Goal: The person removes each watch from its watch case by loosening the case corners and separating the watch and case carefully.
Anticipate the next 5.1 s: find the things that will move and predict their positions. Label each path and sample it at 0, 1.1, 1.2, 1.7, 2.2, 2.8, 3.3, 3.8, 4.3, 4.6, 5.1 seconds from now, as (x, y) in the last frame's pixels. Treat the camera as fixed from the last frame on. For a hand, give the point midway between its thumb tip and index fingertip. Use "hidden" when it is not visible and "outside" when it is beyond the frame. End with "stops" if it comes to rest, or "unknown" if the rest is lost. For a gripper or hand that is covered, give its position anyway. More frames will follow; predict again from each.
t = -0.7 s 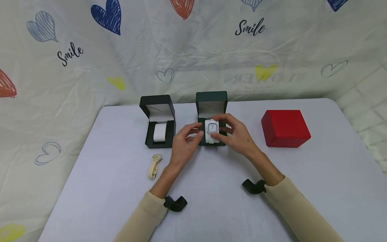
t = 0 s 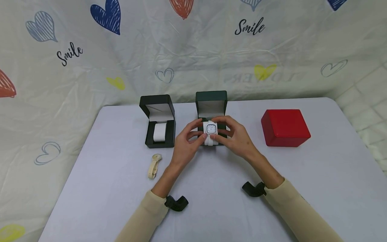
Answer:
white square-faced watch: (211, 130) (212, 132) (212, 132) (213, 132) (214, 134) (215, 135) (215, 135) (217, 134) (218, 134) (219, 134) (221, 133)
left hand: (209, 127) (212, 130) stops
right hand: (216, 129) (215, 135) (215, 135) (216, 135) (216, 137) (217, 137) (217, 137) (219, 138) (220, 138) (221, 137) (223, 136)

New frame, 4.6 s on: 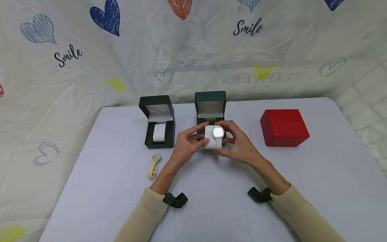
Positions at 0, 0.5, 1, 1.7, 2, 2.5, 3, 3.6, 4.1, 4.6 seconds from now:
white square-faced watch: (218, 134) (220, 133) (224, 129) (223, 127) (223, 126) (223, 126) (222, 126) (222, 126) (220, 127) (219, 127)
white watch cushion: (212, 137) (211, 135) (210, 132) (210, 128) stops
right hand: (220, 138) (222, 136) (225, 132) (224, 129) (224, 129) (224, 129) (224, 129) stops

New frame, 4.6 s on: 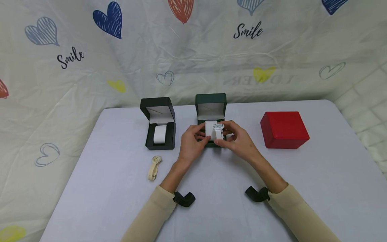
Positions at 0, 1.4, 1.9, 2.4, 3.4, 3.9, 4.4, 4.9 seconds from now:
white square-faced watch: (219, 129) (222, 127) (220, 128) (216, 134) (216, 146) (213, 150) (211, 157) (209, 162)
left hand: (213, 130) (214, 132) (220, 130) (222, 138) (220, 148) (219, 156) (216, 163) (214, 167)
right hand: (222, 133) (225, 131) (223, 130) (220, 137) (222, 143) (220, 147) (217, 154) (215, 160)

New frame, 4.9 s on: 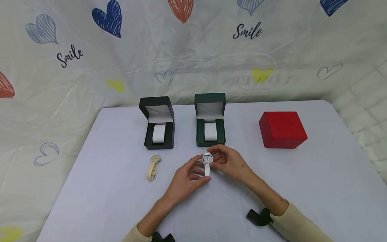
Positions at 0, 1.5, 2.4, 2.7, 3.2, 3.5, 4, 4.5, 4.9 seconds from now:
left hand: (212, 167) (211, 169) (208, 167) (210, 160) (223, 148) (233, 144) (246, 143) (255, 141) (263, 141)
right hand: (214, 160) (213, 162) (216, 161) (221, 156) (245, 141) (263, 132) (287, 126) (298, 125) (298, 125)

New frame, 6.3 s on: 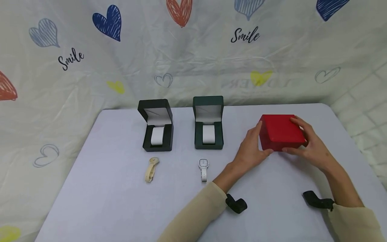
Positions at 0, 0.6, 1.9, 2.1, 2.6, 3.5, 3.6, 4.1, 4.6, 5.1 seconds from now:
right hand: (294, 134) (294, 134) (294, 134) (295, 132) (298, 128) (300, 123) (301, 122) (300, 119) (299, 115) (299, 111)

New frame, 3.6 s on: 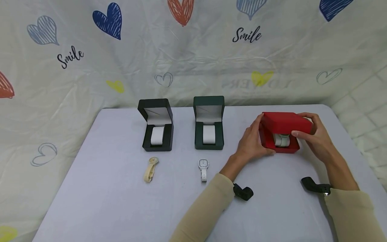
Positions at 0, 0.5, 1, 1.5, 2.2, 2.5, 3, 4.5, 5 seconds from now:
red watch box: (283, 133) (283, 132) (283, 131) (282, 129) (281, 127) stops
right hand: (302, 123) (302, 120) (301, 115) (301, 112) (300, 114) (308, 118) (301, 126) (288, 135) (289, 133)

